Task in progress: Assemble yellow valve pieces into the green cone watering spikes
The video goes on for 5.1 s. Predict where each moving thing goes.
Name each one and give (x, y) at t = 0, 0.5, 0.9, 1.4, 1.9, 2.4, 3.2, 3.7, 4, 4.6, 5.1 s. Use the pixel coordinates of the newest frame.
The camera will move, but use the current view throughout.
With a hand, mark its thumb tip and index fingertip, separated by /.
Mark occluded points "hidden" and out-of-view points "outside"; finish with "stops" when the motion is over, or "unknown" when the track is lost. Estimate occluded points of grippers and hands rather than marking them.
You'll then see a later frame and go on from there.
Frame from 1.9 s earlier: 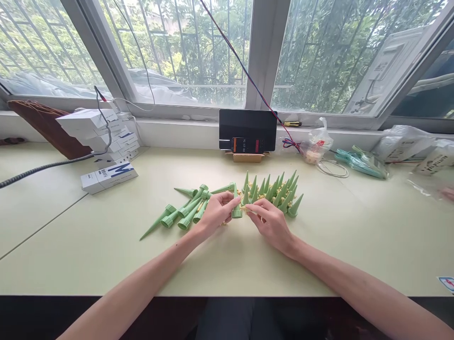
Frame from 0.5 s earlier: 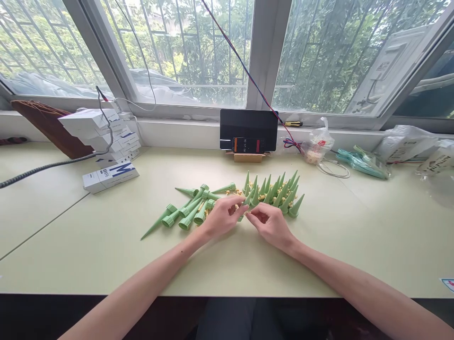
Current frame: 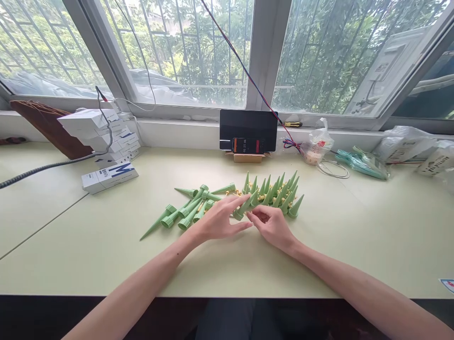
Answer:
green cone watering spike: (244, 208) (246, 207) (246, 207) (247, 208) (251, 210) (252, 210) (249, 209) (249, 209) (251, 209) (253, 209) (249, 210)
left hand: (250, 225)/(253, 196) (248, 223)/(251, 200) (247, 223)/(253, 203) (248, 225)/(251, 208) (250, 228)/(252, 216) stops
right hand: (249, 214)/(249, 222) (248, 215)/(249, 223) (247, 214)/(248, 219) (247, 215)/(254, 204) (247, 217)/(251, 208) (248, 217)/(254, 212) (250, 212)/(247, 206) (250, 213)/(249, 208) (250, 214)/(254, 210) (248, 217)/(258, 215) (250, 212)/(250, 212)

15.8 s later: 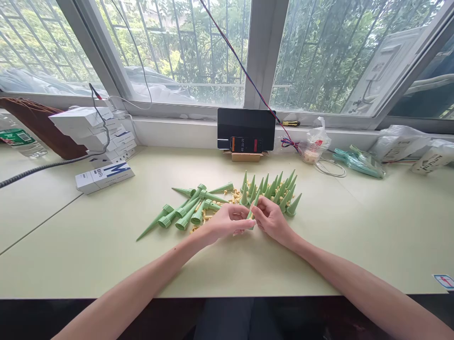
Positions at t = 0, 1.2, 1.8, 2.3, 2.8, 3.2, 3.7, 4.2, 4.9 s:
green cone watering spike: (252, 212) (253, 214) (253, 214) (252, 214) (252, 214) (252, 214) (252, 215) (250, 224) (232, 216)
left hand: (257, 222)/(258, 223) (257, 222)/(256, 225) (258, 221)/(257, 224) (258, 222)/(257, 224) (257, 221)/(257, 224) (258, 221)/(257, 223) (259, 226)/(250, 229) (255, 217)/(254, 217) (238, 208)/(238, 188)

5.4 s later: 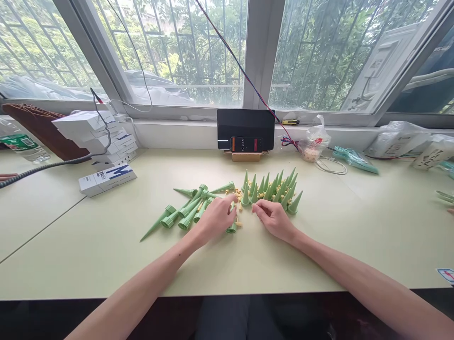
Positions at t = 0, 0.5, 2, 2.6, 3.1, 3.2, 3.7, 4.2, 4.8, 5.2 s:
small yellow valve piece: hidden hidden (245, 212) (249, 213) (248, 209) (248, 205) (249, 205) (249, 205) (256, 202) (255, 203)
left hand: (235, 208)/(240, 206) (222, 187)/(227, 187) (232, 197)/(237, 199) (231, 198)/(241, 200) (241, 201)/(244, 203) (243, 202)/(244, 207) (245, 205)/(245, 213) (246, 205)/(243, 214) (243, 198)/(237, 213) (246, 203)/(244, 208)
right hand: (253, 206)/(256, 217) (252, 208)/(255, 217) (247, 216)/(241, 213) (251, 216)/(247, 218) (249, 210)/(247, 210) (250, 208)/(248, 207) (253, 204)/(251, 205) (251, 207)/(249, 207) (260, 199)/(252, 202) (259, 199)/(252, 201)

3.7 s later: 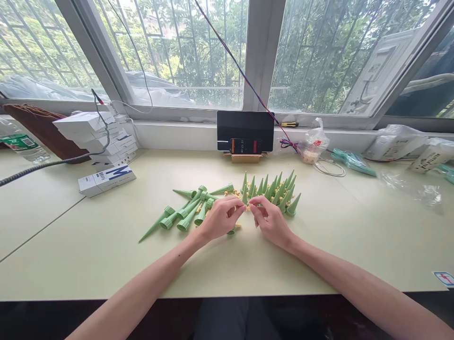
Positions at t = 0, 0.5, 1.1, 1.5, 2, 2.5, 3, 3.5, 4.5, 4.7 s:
left hand: (244, 207)/(243, 215) (245, 207)/(242, 216) (241, 200)/(236, 214) (244, 205)/(243, 210) (246, 209)/(247, 213) (244, 205)/(244, 212) (245, 206)/(243, 214) (243, 204)/(236, 217) (239, 201)/(240, 204) (240, 205)/(241, 208)

